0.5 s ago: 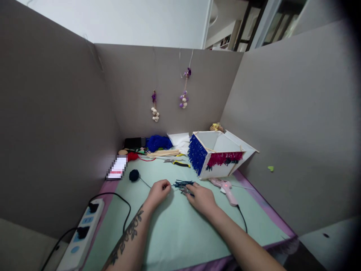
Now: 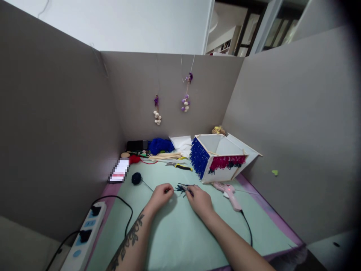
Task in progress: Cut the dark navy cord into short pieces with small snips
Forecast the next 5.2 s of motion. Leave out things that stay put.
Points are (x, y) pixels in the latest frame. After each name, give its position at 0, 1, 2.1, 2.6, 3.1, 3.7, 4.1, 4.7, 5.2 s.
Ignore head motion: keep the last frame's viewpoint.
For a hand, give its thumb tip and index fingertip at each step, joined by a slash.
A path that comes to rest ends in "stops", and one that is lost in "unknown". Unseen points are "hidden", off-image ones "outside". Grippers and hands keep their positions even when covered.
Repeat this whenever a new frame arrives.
small dark thread snips: (188, 190) (196, 183) (185, 192) (187, 183) (196, 183) (184, 193) (187, 187) (195, 183) (199, 181)
ball of dark navy cord: (136, 178) (145, 183) (145, 183) (145, 183) (149, 184) (150, 185) (151, 185) (152, 184) (145, 185)
right hand: (187, 191)/(186, 189) (197, 186)/(196, 188) (187, 193)/(185, 188) (184, 186)/(184, 190) (196, 186)/(195, 187) (185, 196)/(184, 191) (184, 190)/(184, 187) (193, 185)/(192, 188) (198, 184)/(198, 182)

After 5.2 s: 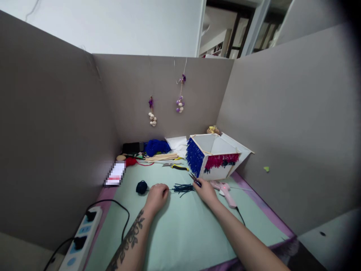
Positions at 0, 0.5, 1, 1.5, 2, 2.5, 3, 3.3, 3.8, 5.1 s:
small dark thread snips: (196, 181) (184, 194) (184, 186) (191, 181) (195, 180) (183, 192) (184, 184) (184, 182) (194, 181) (201, 182)
right hand: (195, 183)/(194, 182) (185, 197)/(184, 192) (180, 189)/(181, 187) (188, 184)/(188, 188) (192, 182)/(192, 183) (184, 196)/(182, 191) (179, 188)/(179, 188) (183, 186)/(182, 190) (192, 183)/(192, 183) (203, 187)/(200, 184)

